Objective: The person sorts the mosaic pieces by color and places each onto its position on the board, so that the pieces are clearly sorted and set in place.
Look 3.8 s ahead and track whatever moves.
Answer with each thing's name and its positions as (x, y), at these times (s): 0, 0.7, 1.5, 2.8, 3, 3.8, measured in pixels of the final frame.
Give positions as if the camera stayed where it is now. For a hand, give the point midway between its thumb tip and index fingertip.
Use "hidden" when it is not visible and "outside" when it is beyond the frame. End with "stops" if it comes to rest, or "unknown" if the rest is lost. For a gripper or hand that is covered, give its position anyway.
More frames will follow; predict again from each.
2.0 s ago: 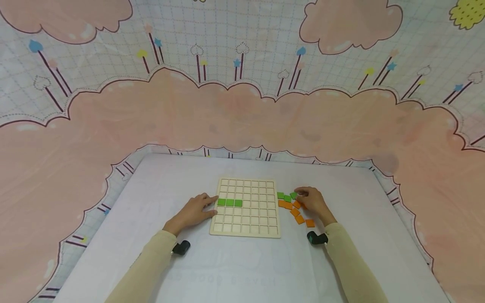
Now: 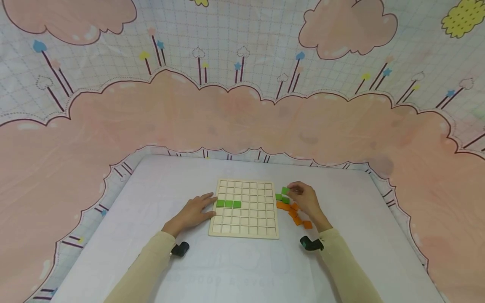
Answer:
green square mosaic tile: (285, 191) (272, 193) (260, 199) (246, 203) stops
right hand: (283, 190) (269, 192) (258, 199) (243, 202) stops

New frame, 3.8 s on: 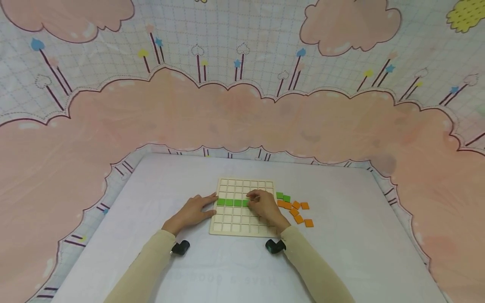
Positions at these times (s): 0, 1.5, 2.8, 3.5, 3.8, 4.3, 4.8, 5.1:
green square mosaic tile: (286, 199) (286, 199) (286, 199) (288, 197) (289, 197) (284, 196) (274, 197) (269, 196)
right hand: (242, 200) (274, 192) (284, 197) (286, 197) (286, 196) (281, 195) (272, 195) (267, 195)

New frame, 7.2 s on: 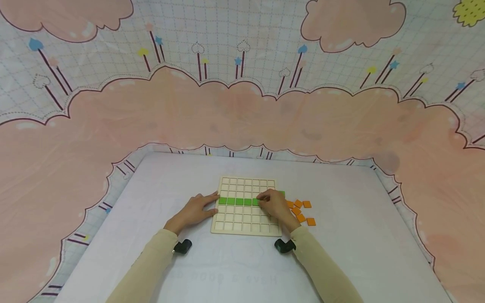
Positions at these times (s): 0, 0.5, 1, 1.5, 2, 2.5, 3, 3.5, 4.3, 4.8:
right hand: (253, 201) (252, 199) (255, 194) (267, 192) (278, 190) (279, 191) (279, 193) (279, 194) (280, 192) (274, 194)

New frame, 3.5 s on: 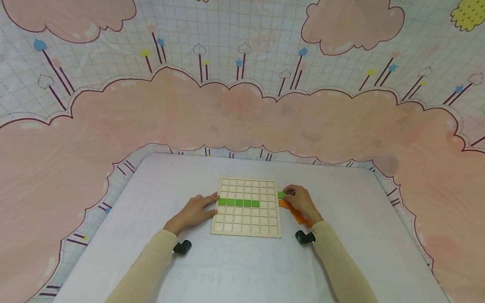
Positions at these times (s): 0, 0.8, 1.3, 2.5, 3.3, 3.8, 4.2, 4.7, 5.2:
green square mosaic tile: (281, 195) (282, 194) (277, 196) (263, 202) stops
right hand: (279, 195) (280, 194) (274, 195) (260, 200) (261, 201) (260, 201) (268, 197) (286, 196) (298, 200)

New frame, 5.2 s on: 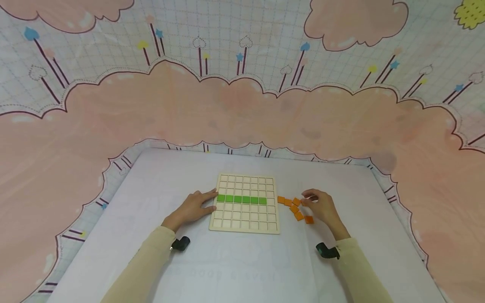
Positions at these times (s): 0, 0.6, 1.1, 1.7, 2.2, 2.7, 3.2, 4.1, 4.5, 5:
orange square mosaic tile: (305, 202) (305, 202) (306, 203) (302, 198) (290, 196) (275, 196) (263, 198) (237, 203) (229, 205) (222, 206)
right hand: (297, 197) (301, 202) (302, 204) (299, 198) (286, 196) (272, 196) (259, 197) (234, 202) (226, 203) (219, 204)

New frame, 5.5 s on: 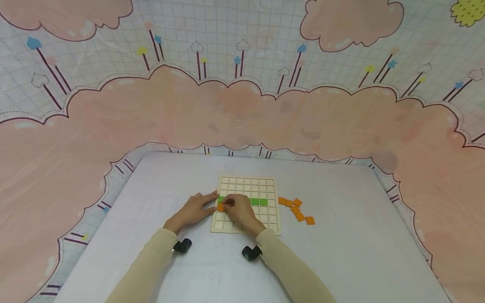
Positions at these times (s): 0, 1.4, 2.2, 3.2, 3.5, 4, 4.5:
right hand: (218, 205) (218, 205) (234, 200) (270, 205) (281, 206) (296, 208) (303, 215)

